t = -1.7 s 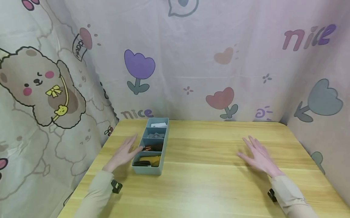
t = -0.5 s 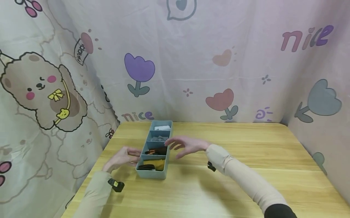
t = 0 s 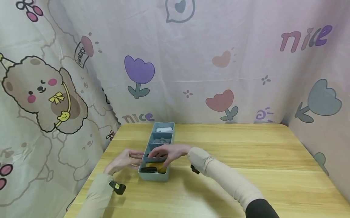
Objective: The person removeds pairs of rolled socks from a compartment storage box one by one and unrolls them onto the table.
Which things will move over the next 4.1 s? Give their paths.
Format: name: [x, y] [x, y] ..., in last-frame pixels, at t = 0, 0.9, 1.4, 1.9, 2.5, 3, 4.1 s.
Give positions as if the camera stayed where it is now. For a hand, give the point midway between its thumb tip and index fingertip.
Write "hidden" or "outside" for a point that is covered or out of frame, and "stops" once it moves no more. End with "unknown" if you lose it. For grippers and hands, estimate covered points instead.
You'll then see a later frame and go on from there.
mustard sock with striped cuff: [154, 167] [153, 168] [152, 168] [151, 167] [153, 163] [173, 153] [206, 154]
mustard sock with striped cuff: [154, 168] [153, 168] [152, 168] [151, 167] [153, 164] [173, 154] [203, 166]
left hand: [139, 159] [139, 159] [139, 160] [139, 160] [139, 159] [138, 159] [190, 150]
right hand: [151, 165] [147, 173] [146, 171] [148, 169] [152, 161] [172, 153] [208, 154]

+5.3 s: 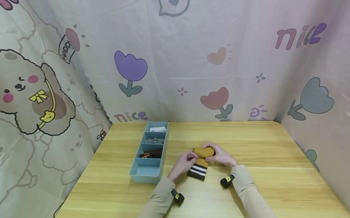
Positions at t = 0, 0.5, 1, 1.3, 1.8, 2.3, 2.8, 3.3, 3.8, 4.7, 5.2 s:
right hand: [201, 156] [202, 151] [199, 149] [199, 148] [198, 145] [201, 145] [200, 146] [200, 143] [200, 142] [202, 133] [204, 130]

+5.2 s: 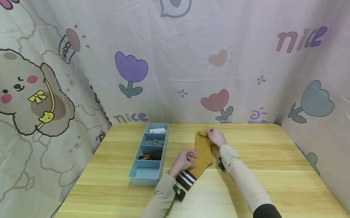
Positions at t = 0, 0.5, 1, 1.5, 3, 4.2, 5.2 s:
mustard sock with striped cuff: [202, 157] [202, 157] [202, 157] [203, 153] [206, 149] stops
mustard sock with striped cuff: [202, 159] [202, 158] [203, 159] [203, 155] [207, 151] [208, 154] [213, 159]
left hand: [194, 163] [194, 163] [191, 164] [186, 160] [194, 145] [192, 139] [193, 138]
right hand: [205, 132] [201, 132] [201, 138] [213, 142] [225, 156] [223, 163] [224, 160]

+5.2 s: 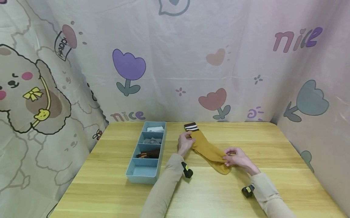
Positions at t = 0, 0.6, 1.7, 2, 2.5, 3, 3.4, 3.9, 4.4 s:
mustard sock with striped cuff: [206, 147] [208, 147] [224, 143] [224, 144] [224, 142] [232, 143] [236, 142] [240, 140] [241, 140]
mustard sock with striped cuff: [208, 158] [208, 158] [208, 158] [208, 158] [213, 157] [217, 156] [226, 154] [233, 154] [234, 154]
left hand: [191, 137] [192, 136] [208, 137] [209, 139] [215, 143] [225, 143] [229, 144] [234, 143] [235, 141]
right hand: [221, 159] [222, 153] [243, 151] [241, 152] [227, 159] [236, 160] [245, 161] [251, 159] [253, 160]

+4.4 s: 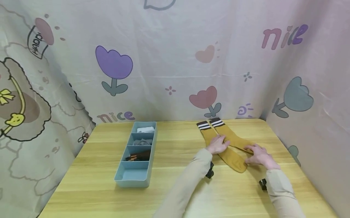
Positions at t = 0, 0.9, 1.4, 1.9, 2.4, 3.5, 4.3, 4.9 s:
mustard sock with striped cuff: [226, 154] [218, 153] stops
pair of dark brown socks: [138, 156] [138, 156] [138, 156] [138, 156] [138, 156] [136, 157] [133, 157] [141, 144]
left hand: [226, 139] [214, 133] [182, 135] [133, 140] [120, 152] [119, 158] [115, 158] [112, 151]
right hand: [244, 157] [233, 146] [216, 143] [185, 143] [154, 145] [128, 162] [124, 161] [135, 144]

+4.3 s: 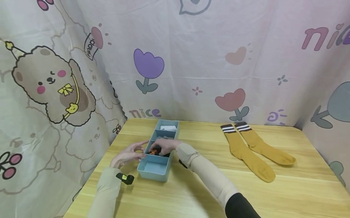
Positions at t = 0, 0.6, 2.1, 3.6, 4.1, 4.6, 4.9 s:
pair of dark brown socks: [159, 151] [167, 139] [205, 158] [203, 165] stops
left hand: [143, 150] [141, 143] [194, 155] [197, 164] stops
right hand: [150, 154] [162, 138] [207, 162] [204, 150] [203, 152] [203, 145] [202, 147]

